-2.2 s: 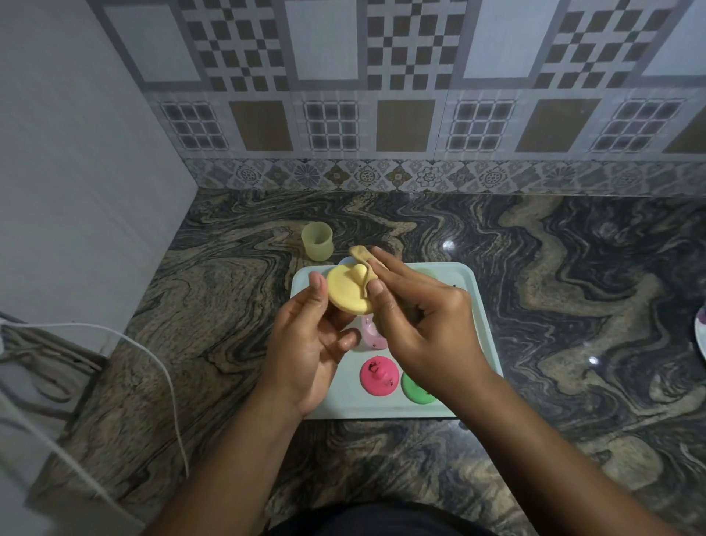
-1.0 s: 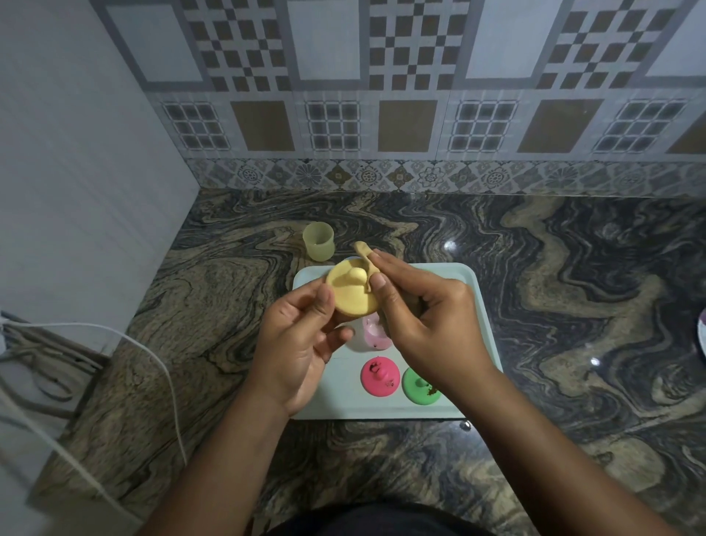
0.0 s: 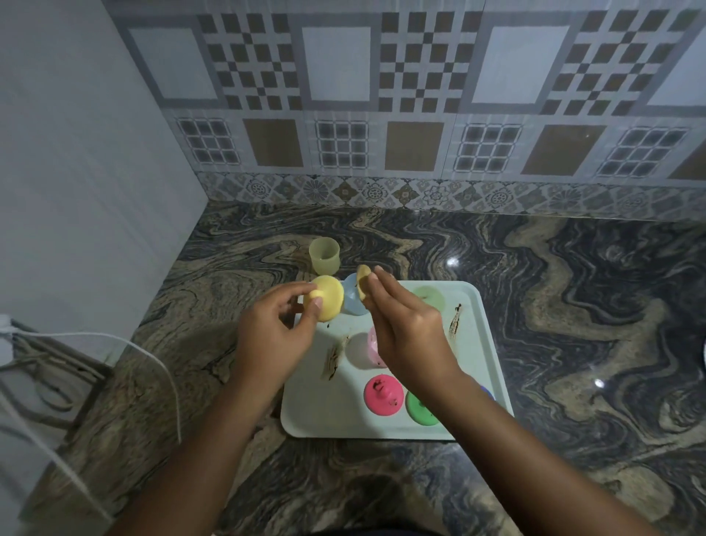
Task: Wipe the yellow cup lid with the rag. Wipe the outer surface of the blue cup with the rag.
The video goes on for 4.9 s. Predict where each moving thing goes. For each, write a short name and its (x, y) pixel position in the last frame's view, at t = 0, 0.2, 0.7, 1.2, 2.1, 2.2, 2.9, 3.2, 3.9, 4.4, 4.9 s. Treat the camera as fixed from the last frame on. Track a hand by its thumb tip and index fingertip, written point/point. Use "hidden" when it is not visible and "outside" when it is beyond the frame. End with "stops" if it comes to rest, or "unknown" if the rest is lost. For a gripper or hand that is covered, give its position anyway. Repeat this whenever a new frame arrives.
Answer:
yellow cup lid: (325, 297) (309, 258) (319, 239) (331, 236) (328, 247) stops
tan rag: (363, 282) (349, 257) (348, 219) (350, 224) (387, 253) (384, 262) (407, 250) (422, 249) (434, 253) (449, 245) (442, 247)
translucent blue cup: (352, 295) (352, 295) (352, 295) (352, 295) (352, 295) (363, 290) (382, 259) (386, 236) (394, 249) (409, 236) (403, 234)
left hand: (316, 298)/(313, 285) (303, 257)/(299, 246) (324, 242)/(320, 238) (334, 251)/(330, 240) (360, 281)/(361, 273) (359, 299)/(359, 287) (360, 241)/(368, 240) (369, 210)/(373, 201) (386, 214)/(392, 204) (389, 203)/(396, 195) (385, 205)/(389, 196)
right hand: (372, 302)/(370, 276) (361, 276)/(353, 251) (358, 232)/(351, 222) (359, 228)/(352, 227) (393, 257)/(392, 248) (390, 269)/(388, 263) (421, 246)/(411, 233) (383, 288)/(413, 222) (378, 291)/(442, 227) (389, 283)/(451, 218) (385, 278)/(440, 211)

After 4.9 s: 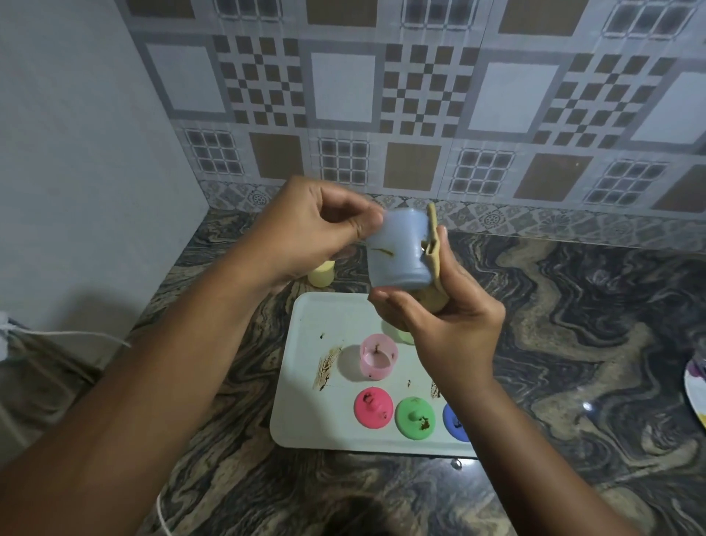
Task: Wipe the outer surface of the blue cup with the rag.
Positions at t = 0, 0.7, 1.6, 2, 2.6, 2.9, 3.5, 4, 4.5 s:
tan rag: (435, 263) (459, 271) (469, 256) (453, 266) (463, 258) (452, 259) (459, 257) (449, 261) (446, 260)
translucent blue cup: (398, 250) (425, 259) (435, 243) (420, 260) (427, 244) (420, 250) (423, 245) (417, 240) (416, 249)
left hand: (382, 222)/(386, 214) (418, 228)/(422, 221) (408, 211)/(416, 206) (435, 220)/(424, 217) (408, 217)/(419, 209) (423, 209)/(426, 204) (410, 218)/(417, 212) (403, 215)/(412, 202) (419, 226)/(421, 205)
right hand: (380, 290)/(434, 230) (402, 300)/(471, 243) (413, 282)/(474, 224) (403, 292)/(460, 238) (408, 285)/(467, 227) (405, 283)/(461, 231) (407, 285)/(464, 228) (413, 272)/(466, 224) (399, 276)/(448, 229)

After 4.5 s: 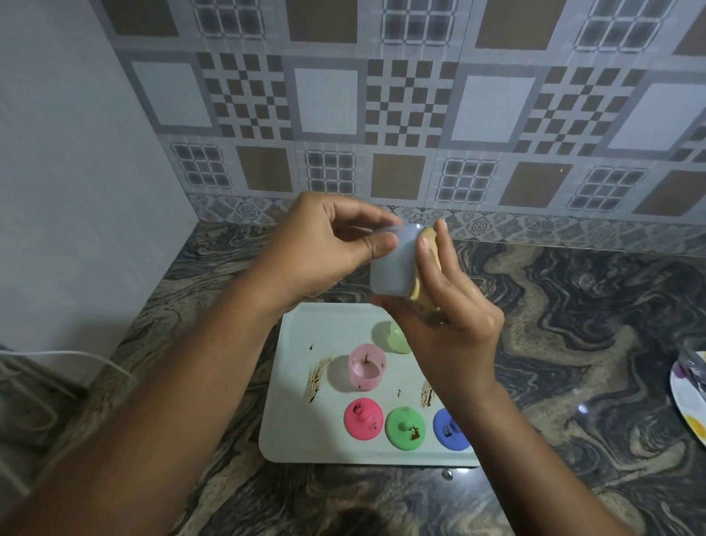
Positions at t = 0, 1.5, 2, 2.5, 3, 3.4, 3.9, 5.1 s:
tan rag: (425, 272) (443, 278) (446, 275) (439, 276) (424, 277) (436, 274) (424, 275) (387, 263)
translucent blue cup: (395, 261) (406, 260) (408, 260) (401, 260) (391, 258) (399, 259) (390, 260) (353, 263)
left hand: (396, 239)/(399, 218) (393, 224)/(401, 218) (387, 230)/(396, 218) (383, 231)/(389, 228) (385, 234)/(388, 220) (386, 229)/(385, 228) (383, 229)/(387, 227) (351, 275)/(352, 282)
right hand: (380, 288)/(426, 240) (387, 292)/(445, 239) (387, 297)/(442, 247) (375, 299)/(425, 248) (379, 286)/(432, 237) (377, 287)/(429, 243) (374, 290)/(428, 238) (390, 282)/(391, 253)

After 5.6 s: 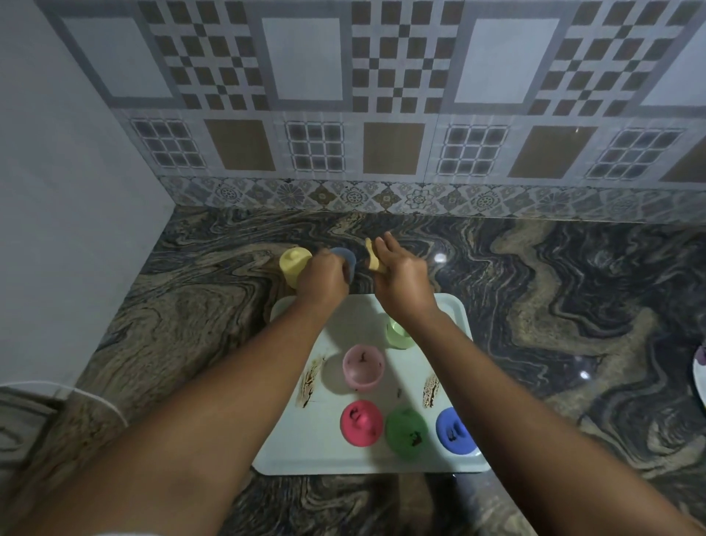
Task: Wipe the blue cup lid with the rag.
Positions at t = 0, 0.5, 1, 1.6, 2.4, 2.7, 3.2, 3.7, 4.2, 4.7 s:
tan rag: (373, 256) (395, 266) (489, 392) (515, 429) (459, 428) (436, 389) (428, 378) (429, 378) (435, 371) (434, 366)
blue cup lid: (457, 431) (457, 431) (457, 431) (468, 420) (429, 377) (410, 345) (408, 328) stops
left hand: (341, 274)/(340, 274) (360, 278)/(352, 250) (454, 399)/(461, 384) (461, 416)/(470, 411) (412, 353)/(399, 351) (390, 324)/(397, 327) (388, 330)/(392, 312) (409, 357)/(403, 311) (416, 358)/(429, 337) (408, 348)/(425, 336)
right hand: (380, 273)/(379, 245) (404, 285)/(400, 253) (488, 407)/(479, 376) (508, 432)/(497, 408) (469, 410)/(462, 368) (438, 374)/(444, 336) (432, 363)/(435, 329) (432, 354)/(422, 323) (437, 342)/(435, 312) (441, 335)/(431, 314)

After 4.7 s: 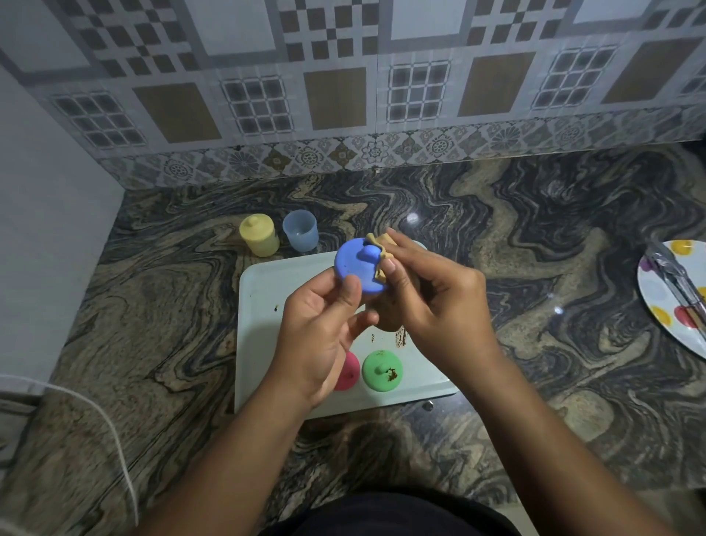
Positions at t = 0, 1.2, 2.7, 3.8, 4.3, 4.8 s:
tan rag: (386, 293) (378, 294) (376, 293) (378, 290) (375, 223) (375, 216)
blue cup lid: (360, 264) (354, 270) (353, 264) (347, 258) (341, 251) (357, 262)
left hand: (356, 276)/(375, 267) (319, 254)/(359, 258) (339, 264)/(361, 269) (338, 274)/(352, 267) (330, 270)/(346, 262) (340, 272)/(358, 275)
right hand: (389, 263)/(378, 245) (378, 265)/(365, 251) (381, 253)/(376, 237) (374, 246)/(371, 247) (381, 246)/(369, 239) (394, 241)/(372, 243)

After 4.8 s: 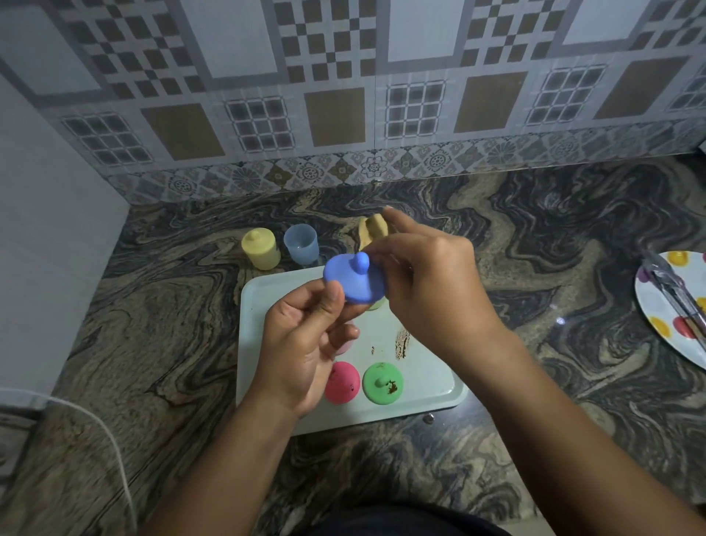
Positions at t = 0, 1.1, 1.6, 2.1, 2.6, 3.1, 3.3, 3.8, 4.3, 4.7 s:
tan rag: (373, 232) (361, 234) (342, 283) (353, 274) (348, 280) (348, 286) (377, 275) (340, 284) stops
blue cup lid: (354, 277) (332, 264) (301, 249) (317, 251) (318, 257) (318, 251) (308, 254) (313, 257) (313, 264) (308, 263)
left hand: (339, 287)/(356, 290) (326, 277)/(333, 281) (280, 255)/(301, 239) (291, 256)/(314, 240) (306, 266)/(319, 257) (301, 259)/(317, 251) (279, 257)/(299, 246) (289, 261)/(314, 250) stops
right hand: (392, 256)/(370, 258) (377, 257)/(359, 253) (355, 262)/(345, 252) (359, 256)/(350, 232) (344, 252)/(334, 257) (353, 254)/(343, 258) (371, 239)/(360, 231) (344, 252)/(330, 251) (351, 246)/(336, 248) (343, 258)/(329, 257)

